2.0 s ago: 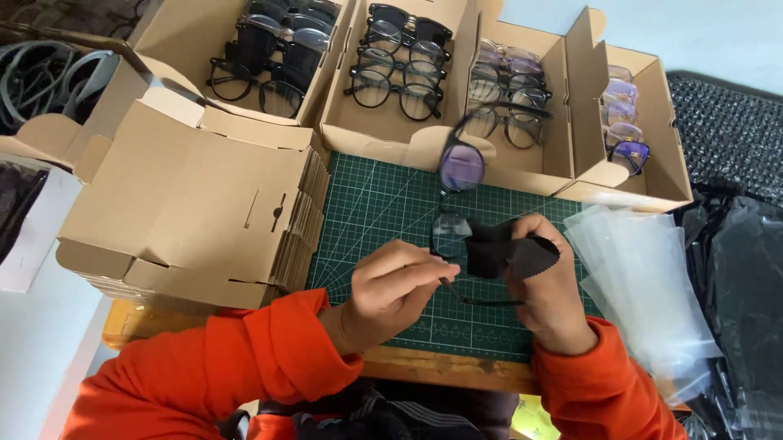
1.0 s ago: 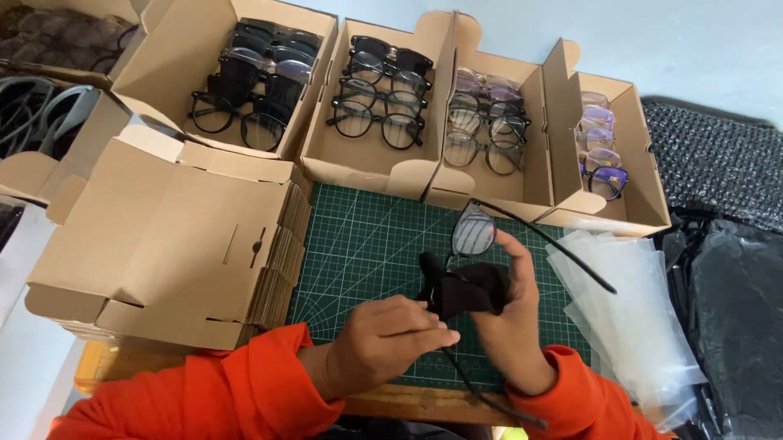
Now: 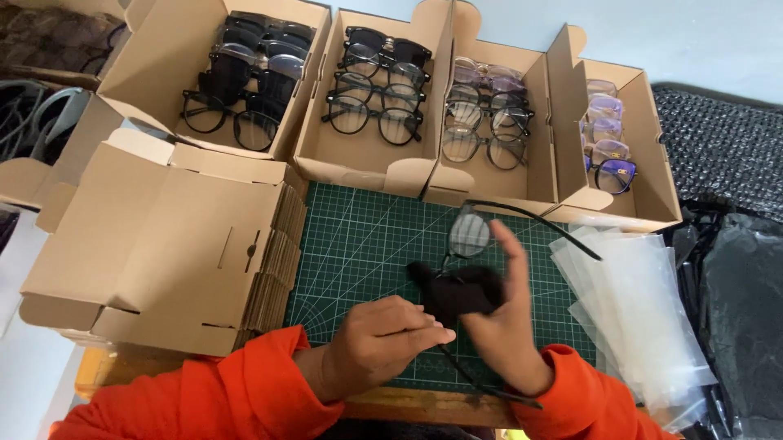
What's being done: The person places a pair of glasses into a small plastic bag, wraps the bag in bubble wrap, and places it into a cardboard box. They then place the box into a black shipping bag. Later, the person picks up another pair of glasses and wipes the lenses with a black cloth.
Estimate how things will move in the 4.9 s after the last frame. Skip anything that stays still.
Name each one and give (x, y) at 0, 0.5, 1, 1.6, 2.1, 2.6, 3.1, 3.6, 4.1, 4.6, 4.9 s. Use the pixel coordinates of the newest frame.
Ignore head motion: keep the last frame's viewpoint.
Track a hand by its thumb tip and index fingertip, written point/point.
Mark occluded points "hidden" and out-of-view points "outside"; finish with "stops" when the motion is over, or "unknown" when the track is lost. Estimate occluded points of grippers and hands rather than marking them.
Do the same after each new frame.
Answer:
black cleaning cloth: (459, 291) (459, 293) (463, 285) (435, 287) (433, 287) (450, 282) (444, 284) (443, 291) (455, 297) (466, 282) (454, 278)
left hand: (436, 331)/(448, 331) (438, 333)/(448, 333) (434, 332)/(443, 332) (443, 340)/(449, 334) (437, 332)/(445, 329) (440, 333)/(445, 331) (443, 339)/(445, 334) (444, 342)/(446, 336) (447, 346)/(446, 339) (444, 344)/(447, 339) (432, 324)/(440, 319)
right hand: (448, 298)/(486, 227) (453, 292)/(489, 225) (461, 289)/(498, 295) (455, 292)/(455, 291) (460, 289)/(455, 286) (450, 287)/(450, 283) (438, 297)/(440, 300) (429, 301)/(441, 315) (431, 304)/(448, 316) (457, 290)/(471, 308) (444, 302)/(455, 274)

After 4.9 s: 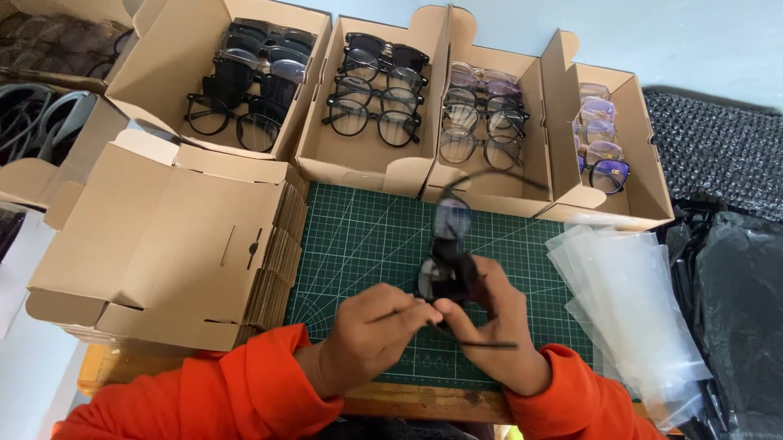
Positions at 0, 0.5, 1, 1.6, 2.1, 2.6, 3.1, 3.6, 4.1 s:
black-framed glasses: (445, 248) (446, 252) (454, 262) (451, 259) (459, 261) (454, 263) (455, 267) (457, 269) (451, 248)
black cleaning cloth: (453, 275) (444, 284) (456, 291) (452, 297) (449, 296) (438, 292) (435, 290) (439, 293) (461, 305)
left hand: (431, 320)/(439, 314) (431, 321)/(441, 318) (438, 327)/(445, 323) (439, 332)/(443, 327) (442, 338)/(444, 334) (446, 340)/(447, 336) (442, 334)/(447, 329) (435, 329)/(443, 330) (416, 300)/(418, 290)
right hand: (442, 299)/(453, 272) (471, 280)/(448, 273) (456, 287)/(454, 278) (455, 284)/(454, 278) (446, 290)/(452, 266) (442, 294)/(438, 258) (434, 296)/(417, 287) (443, 287)/(427, 300) (477, 274)/(492, 311)

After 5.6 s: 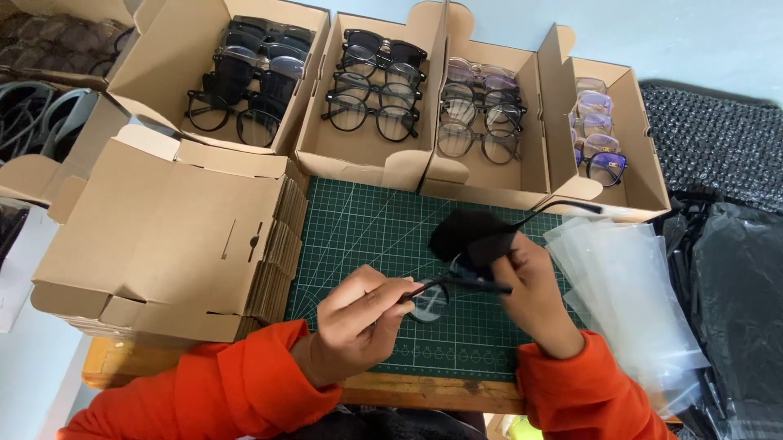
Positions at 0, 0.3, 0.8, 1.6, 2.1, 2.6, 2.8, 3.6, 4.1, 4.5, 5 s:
black-framed glasses: (455, 276) (454, 282) (455, 281) (449, 287) (452, 293) (436, 262) (438, 258) (419, 272) (415, 267) (424, 267) (421, 274)
black cleaning cloth: (472, 237) (476, 234) (480, 231) (467, 244) (535, 222) (487, 257) (477, 288) (499, 309) (517, 293) (489, 316) (464, 330)
left hand: (406, 300)/(416, 285) (414, 311)/(425, 291) (412, 305)/(425, 300) (419, 310)/(426, 297) (424, 316)/(432, 302) (417, 302)/(421, 281) (427, 306)/(427, 285) (444, 326)/(446, 312) (444, 324)/(445, 313) (444, 337)/(443, 316) (453, 359)/(443, 338)
right hand: (495, 244)/(484, 255) (492, 240)/(480, 253) (503, 240)/(486, 235) (492, 248)/(494, 267) (549, 227)/(531, 243) (504, 262)/(504, 276) (488, 296)/(474, 284) (516, 300)/(479, 305) (545, 289)/(502, 289) (486, 320)/(443, 314) (481, 331)/(453, 333)

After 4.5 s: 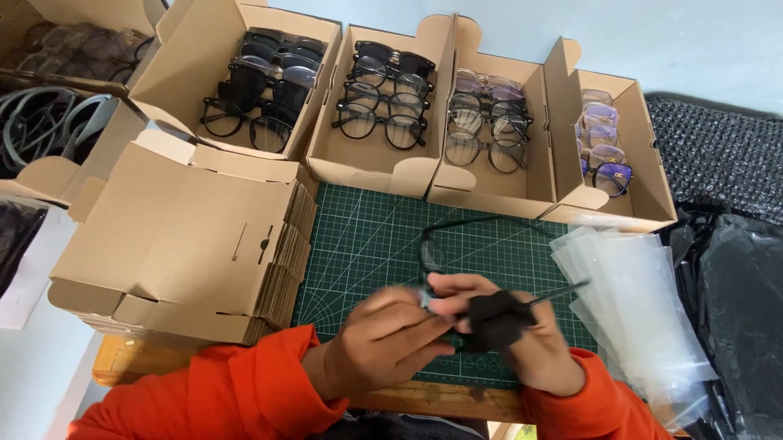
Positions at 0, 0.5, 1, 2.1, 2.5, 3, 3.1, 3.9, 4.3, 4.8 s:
black-framed glasses: (432, 271) (428, 278) (453, 294) (456, 271) (468, 283) (469, 284) (470, 285) (476, 295) stops
black cleaning cloth: (495, 320) (471, 333) (524, 319) (535, 287) (516, 278) (518, 265) (514, 267) (509, 286) (516, 290) (520, 283)
left hand: (450, 341)/(450, 320) (459, 363)/(450, 342) (460, 342)/(453, 306) (432, 307)/(423, 281) (436, 312)/(438, 287) (437, 314)/(443, 288) (438, 316)/(444, 290) (442, 317)/(450, 303) (442, 319)/(453, 306) (443, 325)/(449, 303)
right hand: (493, 323)/(450, 317) (488, 334)/(460, 336) (538, 320)/(507, 343) (556, 283)/(521, 271) (515, 286)/(500, 261) (523, 272)/(546, 248) (519, 274)/(541, 252) (504, 280)/(494, 264) (507, 285)/(500, 271) (497, 285)/(526, 268)

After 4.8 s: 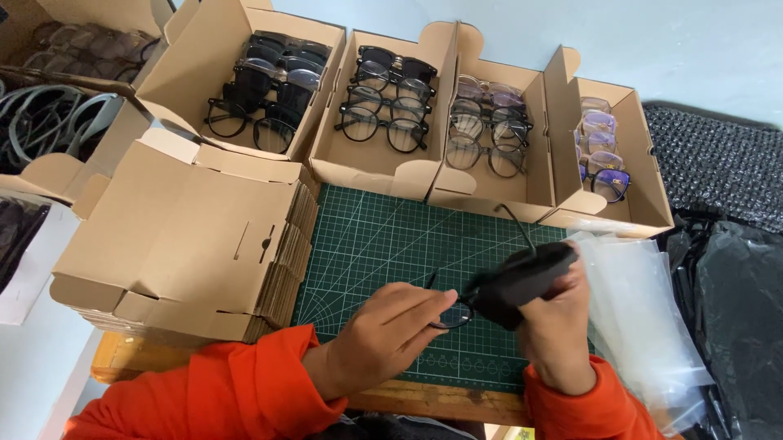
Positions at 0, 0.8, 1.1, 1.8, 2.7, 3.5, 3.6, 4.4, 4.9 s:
black cleaning cloth: (520, 282) (517, 278) (512, 274) (512, 277) (516, 285) (509, 279) (512, 282) (504, 275) (507, 275)
right hand: (497, 285)/(526, 268) (526, 281)/(535, 279) (512, 283)/(548, 275) (518, 284)/(510, 257) (520, 290)/(518, 295) (500, 287)/(501, 273) (511, 283)/(505, 275) (502, 285)/(504, 286) (507, 285)/(505, 283)

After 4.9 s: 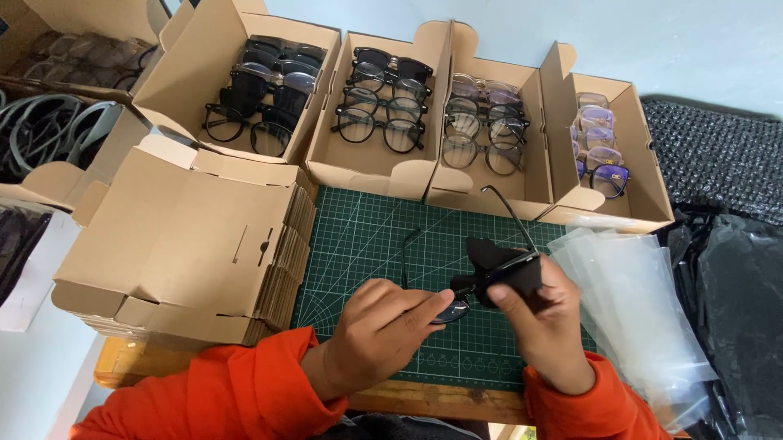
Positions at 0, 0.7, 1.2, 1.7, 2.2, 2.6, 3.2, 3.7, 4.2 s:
black cleaning cloth: (504, 273) (505, 278) (503, 273) (501, 274) (500, 275) (510, 283) (506, 278) (510, 285) (515, 290)
right hand: (503, 283)/(502, 280) (494, 293)/(502, 299) (493, 290)/(496, 286) (492, 292)/(500, 299) (503, 287)/(497, 287) (522, 286)/(512, 301) (524, 280)/(503, 285) (527, 286)/(508, 299) (528, 289)/(518, 311)

